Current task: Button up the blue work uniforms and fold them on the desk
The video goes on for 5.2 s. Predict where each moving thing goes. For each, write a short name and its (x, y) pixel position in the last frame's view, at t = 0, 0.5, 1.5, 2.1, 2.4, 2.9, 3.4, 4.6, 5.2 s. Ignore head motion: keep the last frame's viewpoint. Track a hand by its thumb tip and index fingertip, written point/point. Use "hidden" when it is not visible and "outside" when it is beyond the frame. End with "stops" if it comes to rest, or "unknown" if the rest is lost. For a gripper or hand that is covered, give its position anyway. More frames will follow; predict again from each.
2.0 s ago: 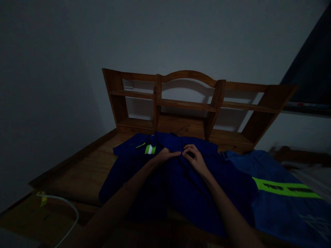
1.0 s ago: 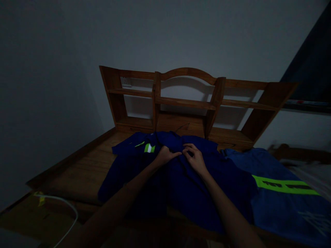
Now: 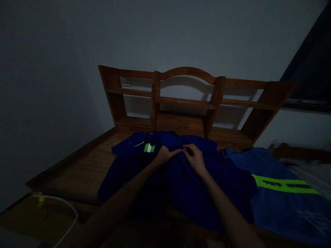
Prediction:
left hand: (180, 150)/(178, 143) (180, 149)/(177, 150) (180, 148)/(178, 144) (181, 149)/(179, 147) (180, 148)/(180, 145) (181, 154)/(181, 150) (181, 151)/(180, 147) (182, 151)/(179, 142) (181, 153)/(178, 148)
right hand: (184, 150)/(182, 147) (184, 150)/(183, 151) (186, 148)/(184, 149) (188, 148)/(186, 148) (188, 147)/(187, 147) (184, 152)/(184, 156) (185, 151)/(184, 155) stops

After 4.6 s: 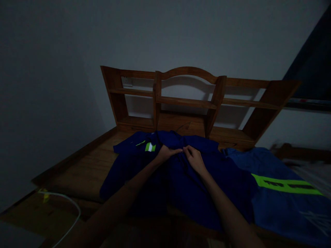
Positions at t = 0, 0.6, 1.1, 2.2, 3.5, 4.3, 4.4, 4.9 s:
right hand: (185, 148)/(183, 152) (186, 151)/(183, 152) (193, 150)/(187, 150) (191, 150)/(187, 148) stops

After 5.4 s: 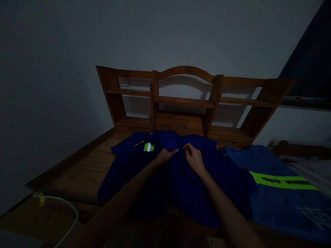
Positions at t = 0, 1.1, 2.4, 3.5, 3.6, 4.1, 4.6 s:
left hand: (179, 150)/(177, 144) (181, 145)/(181, 148) (185, 152)/(186, 148) (185, 151)/(182, 151) (184, 151)/(181, 149) (183, 149)/(179, 152) (170, 142)/(172, 143)
right hand: (188, 150)/(183, 149) (196, 142)/(195, 151) (188, 151)/(191, 156) (188, 149)/(192, 154) (188, 149)/(189, 154) (187, 150)/(188, 154) (185, 155)/(193, 139)

